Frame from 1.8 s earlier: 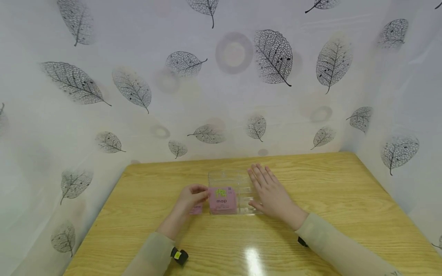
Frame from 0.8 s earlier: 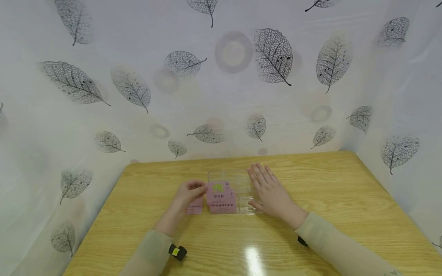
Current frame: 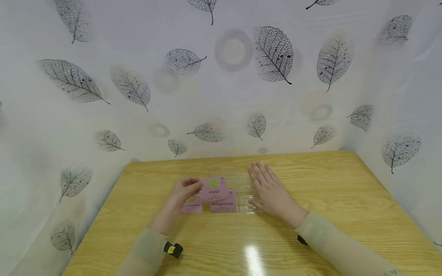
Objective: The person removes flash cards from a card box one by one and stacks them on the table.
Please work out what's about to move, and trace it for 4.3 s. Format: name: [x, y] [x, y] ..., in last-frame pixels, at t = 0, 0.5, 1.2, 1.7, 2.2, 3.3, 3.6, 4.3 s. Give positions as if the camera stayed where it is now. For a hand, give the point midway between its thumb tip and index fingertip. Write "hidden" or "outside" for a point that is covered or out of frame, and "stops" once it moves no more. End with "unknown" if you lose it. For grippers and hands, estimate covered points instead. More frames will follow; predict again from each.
pink map flash card: [213, 189] [207, 185] [197, 188] [193, 191] [189, 193] [190, 199] stops
left hand: [201, 183] [195, 180] [187, 181] [182, 183] [179, 186] [180, 192] stops

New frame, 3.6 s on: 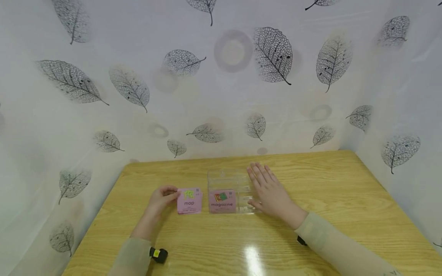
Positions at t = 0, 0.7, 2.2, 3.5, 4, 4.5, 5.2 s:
pink map flash card: [189, 200] [190, 199] [193, 208] stops
left hand: [179, 192] [179, 192] [178, 191] [183, 191] [187, 191] [191, 191] [198, 193]

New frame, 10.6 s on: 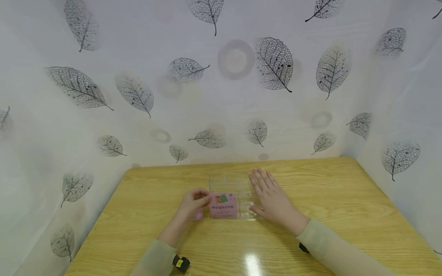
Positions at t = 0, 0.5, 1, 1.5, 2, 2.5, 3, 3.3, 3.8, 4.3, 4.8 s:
pink magazine flash card: [223, 205] [222, 203] [220, 202] [218, 200] [214, 199] [210, 197] [206, 196] [204, 197] [199, 200] [197, 204] [193, 207]
left hand: [210, 198] [209, 196] [208, 194] [205, 193] [201, 191] [197, 190] [193, 190] [191, 191] [187, 194] [184, 197] [181, 200]

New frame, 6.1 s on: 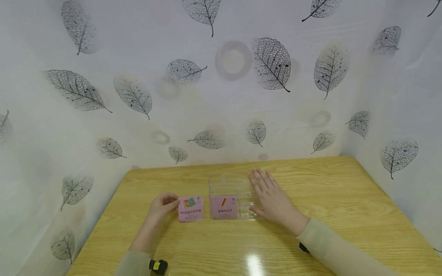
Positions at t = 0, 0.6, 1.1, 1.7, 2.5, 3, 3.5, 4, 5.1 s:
left hand: [179, 201] [178, 200] [177, 200] [177, 200] [178, 200] [180, 200] [183, 200] [189, 198] [198, 196]

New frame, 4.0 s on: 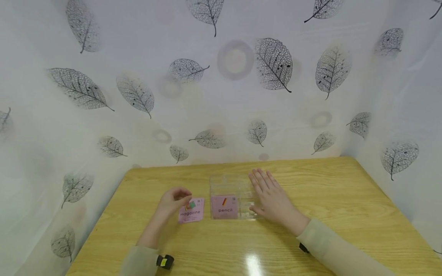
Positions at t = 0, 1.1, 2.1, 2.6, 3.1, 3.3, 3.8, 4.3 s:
left hand: [190, 197] [199, 195] [205, 194] [208, 196] [209, 197] [210, 197] stops

